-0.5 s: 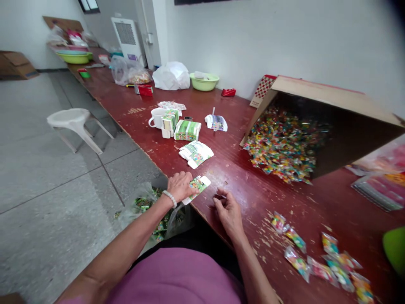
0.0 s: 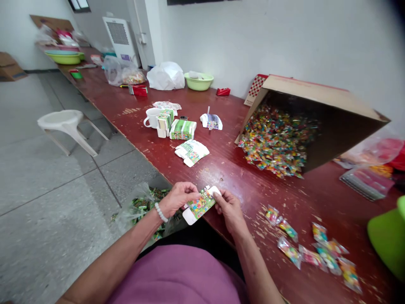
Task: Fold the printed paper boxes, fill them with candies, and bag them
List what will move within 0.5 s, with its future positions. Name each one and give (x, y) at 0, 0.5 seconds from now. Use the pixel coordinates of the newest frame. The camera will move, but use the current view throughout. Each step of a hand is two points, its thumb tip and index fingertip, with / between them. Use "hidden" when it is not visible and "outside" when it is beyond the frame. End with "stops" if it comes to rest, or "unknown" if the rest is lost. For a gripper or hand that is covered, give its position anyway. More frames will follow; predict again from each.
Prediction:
green printed paper box blank with white flaps: (201, 204) (200, 215)
left hand: (205, 195)/(199, 197) (203, 220)/(214, 222)

